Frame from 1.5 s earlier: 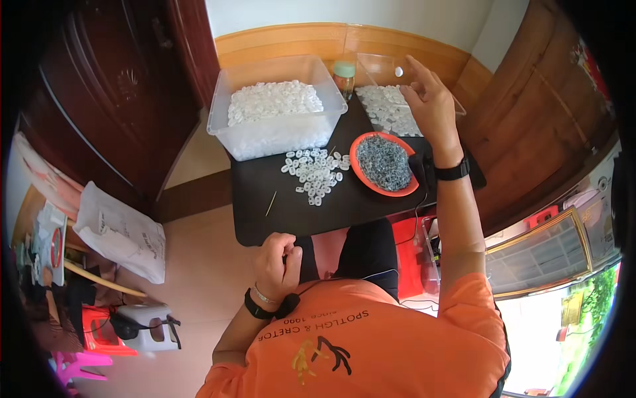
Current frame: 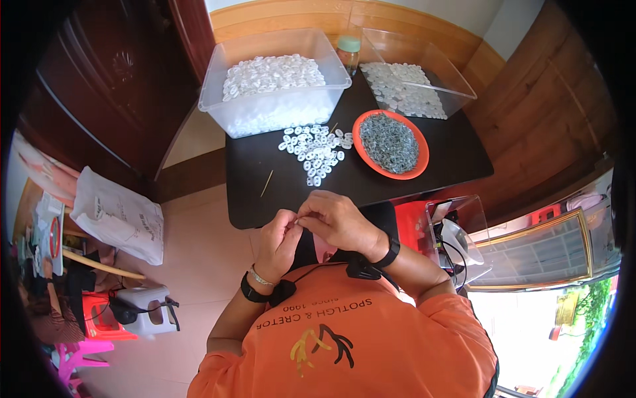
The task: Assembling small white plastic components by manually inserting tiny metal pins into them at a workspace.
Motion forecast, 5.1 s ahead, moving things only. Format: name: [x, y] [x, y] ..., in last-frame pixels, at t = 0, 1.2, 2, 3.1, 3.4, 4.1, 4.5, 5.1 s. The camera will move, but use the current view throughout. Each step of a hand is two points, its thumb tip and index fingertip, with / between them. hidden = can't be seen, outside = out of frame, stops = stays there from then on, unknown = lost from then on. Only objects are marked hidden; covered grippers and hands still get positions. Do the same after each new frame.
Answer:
white oval plastic piece: [297, 222] [297, 197] [298, 198] [298, 201] [299, 197] [310, 199] [303, 201] [288, 191]
left hand: [297, 224]/[297, 223] [295, 196]/[297, 203] [296, 198]/[298, 204] [296, 199]/[298, 206] [297, 198]/[298, 204] [306, 200]/[306, 203] [301, 200]/[302, 206] [286, 190]/[290, 199]
right hand: [305, 222]/[305, 218] [376, 144]/[374, 143] [375, 151]/[371, 150] [384, 137]/[384, 136] [389, 132]/[389, 130] [399, 126]/[400, 126] [393, 131]/[400, 139] [298, 178]/[298, 182]

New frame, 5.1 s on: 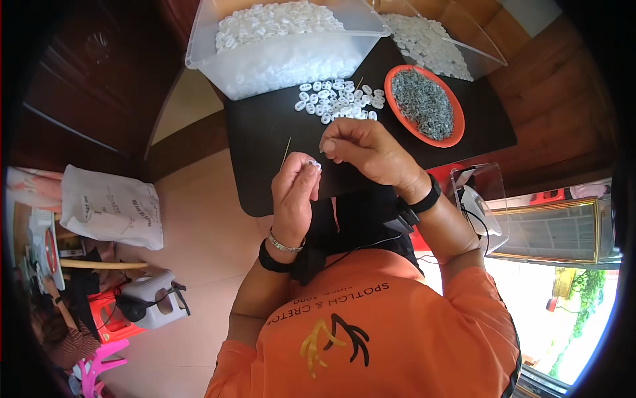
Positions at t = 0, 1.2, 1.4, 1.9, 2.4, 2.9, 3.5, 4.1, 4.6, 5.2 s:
white oval plastic piece: [314, 164] [333, 196] [327, 194] [323, 187] [335, 199] [311, 195] [301, 192] [313, 195] [331, 199] [323, 201]
tiny metal pin: [321, 151] [338, 195] [335, 191] [328, 182] [320, 184] [313, 187] [302, 185] [315, 188] [333, 192] [324, 193]
white oval plastic piece: [350, 149] [350, 149] [350, 149] [350, 149] [350, 149] [350, 149] [340, 146] [340, 153] [344, 184] [338, 202]
left hand: [312, 163]/[317, 173] [337, 199]/[336, 205] [327, 194]/[329, 202] [322, 189]/[320, 200] [335, 198]/[334, 206] [307, 194]/[310, 203] [296, 192]/[300, 200] [310, 195]/[313, 206] [327, 198]/[330, 208] [317, 201]/[323, 206]
right hand: [327, 146]/[326, 152] [346, 193]/[351, 194] [337, 193]/[343, 194] [340, 175]/[330, 174] [341, 195]/[342, 196] [363, 140]/[360, 134] [349, 146]/[345, 139] [343, 151]/[341, 148] [351, 182]/[344, 176] [344, 204]/[333, 200]

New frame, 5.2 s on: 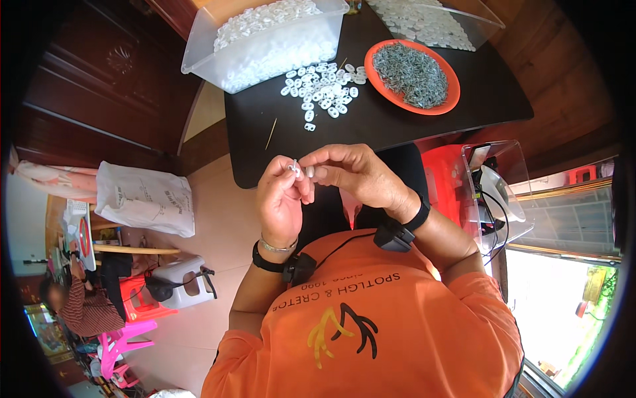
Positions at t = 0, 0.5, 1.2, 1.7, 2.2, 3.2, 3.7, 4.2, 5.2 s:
white oval plastic piece: [295, 170] [308, 172] [308, 174] [311, 175] [314, 175] [319, 176] [319, 179] [318, 178] [323, 183]
tiny metal pin: [295, 163] [310, 166] [309, 169] [312, 170] hidden hidden hidden hidden hidden
white oval plastic piece: [309, 171] [316, 149] [311, 161] [313, 163] [313, 163] [320, 168] [322, 170] [323, 171] [325, 175]
left hand: [287, 170]/[296, 176] [302, 173]/[309, 179] [303, 174]/[309, 182] [307, 174]/[311, 184] unknown
right hand: [315, 173]/[306, 170] [320, 153]/[314, 148] [319, 164]/[311, 155] [322, 165]/[312, 157] [322, 165]/[313, 158] [320, 185]/[318, 164] [323, 187]/[320, 167] [324, 181]/[322, 170] [332, 176]/[329, 172]

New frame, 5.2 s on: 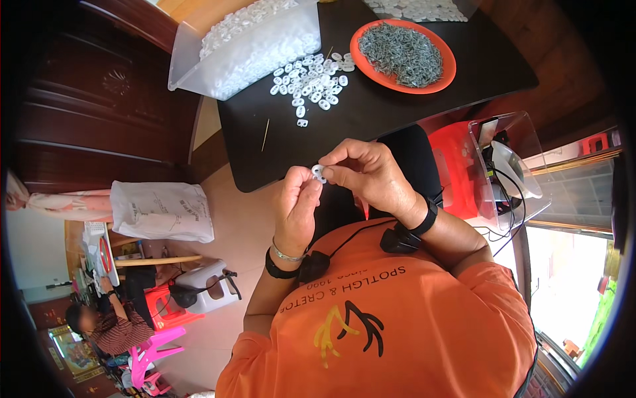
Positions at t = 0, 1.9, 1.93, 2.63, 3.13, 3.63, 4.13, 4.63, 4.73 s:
white oval plastic piece: [321, 179] [321, 183] [321, 184] [324, 188] [321, 197] [319, 196] [320, 173] [321, 162] [319, 164]
white oval plastic piece: [318, 171] [319, 174] [319, 175] [321, 180] [317, 190] [317, 189] [319, 170] [321, 159] [319, 161]
left hand: [317, 180]/[317, 186] [312, 177]/[314, 185] [312, 178]/[314, 185] [321, 191]/[315, 176] [323, 201]/[312, 181] [319, 204]/[307, 177] [316, 178]/[312, 163] [316, 164]/[319, 158] [312, 167]/[317, 163]
right hand: [327, 171]/[324, 168] [326, 192]/[320, 171] [327, 192]/[320, 172] [331, 195]/[320, 174] [331, 204]/[316, 183] [329, 200]/[316, 184] [326, 179]/[316, 169] [326, 168]/[318, 157] [326, 174]/[317, 160]

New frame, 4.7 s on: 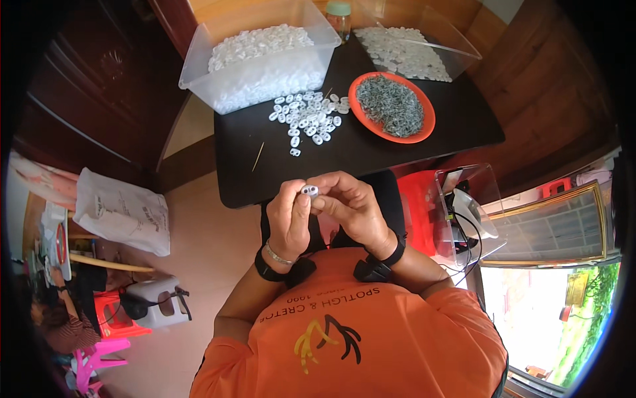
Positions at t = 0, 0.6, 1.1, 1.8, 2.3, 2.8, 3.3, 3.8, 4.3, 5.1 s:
white oval plastic piece: [310, 192] [312, 207] [316, 212] [309, 208] [310, 216] [309, 216] [313, 212] outside hidden hidden
white oval plastic piece: [310, 189] [312, 205] [316, 211] [310, 206] [310, 214] [309, 215] [314, 211] outside hidden hidden
left hand: [304, 193]/[306, 191] [300, 198]/[309, 210] [304, 203]/[316, 211] [298, 201]/[305, 213] [301, 208]/[305, 219] [297, 208]/[304, 218] [300, 206]/[305, 217] [291, 204]/[297, 211] stops
right hand: [315, 201]/[309, 187] [310, 216]/[310, 195] [314, 217]/[316, 204] [311, 219]/[313, 199] [311, 225]/[312, 209] [310, 229]/[311, 206] [312, 227]/[312, 206] [421, 6]/outside [319, 126]/[321, 122] [305, 124]/[306, 121]

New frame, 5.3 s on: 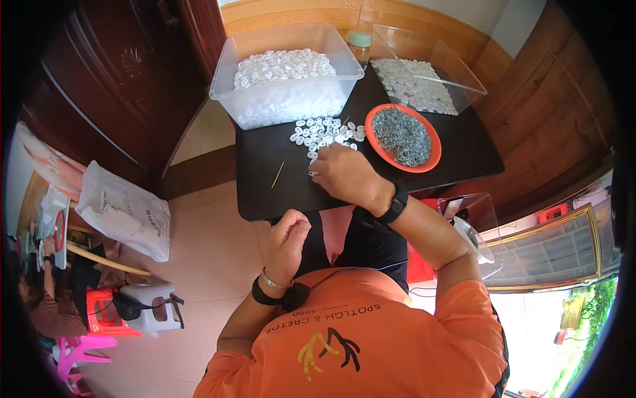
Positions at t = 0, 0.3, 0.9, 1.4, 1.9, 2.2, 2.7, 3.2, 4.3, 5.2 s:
white oval plastic piece: [313, 173] [315, 189] [319, 225] [323, 220] [317, 220] [310, 222] [312, 223] [318, 207] hidden [291, 209]
left hand: [305, 223]/[307, 230] [303, 222]/[306, 230] [305, 219]/[315, 224] [314, 215]/[321, 219] [312, 218]/[313, 223] [302, 219]/[306, 224] [305, 220]/[309, 226] [310, 205]/[313, 212] [316, 211]/[319, 219] [285, 207]/[290, 215]
right hand: [319, 178]/[321, 175] [321, 209]/[319, 195] [332, 228]/[329, 224] [327, 230]/[328, 214] [364, 186]/[362, 172] [420, 136]/[421, 135] [400, 130]/[404, 130] [394, 131]/[396, 138] [320, 206]/[328, 211] [318, 163]/[316, 158]

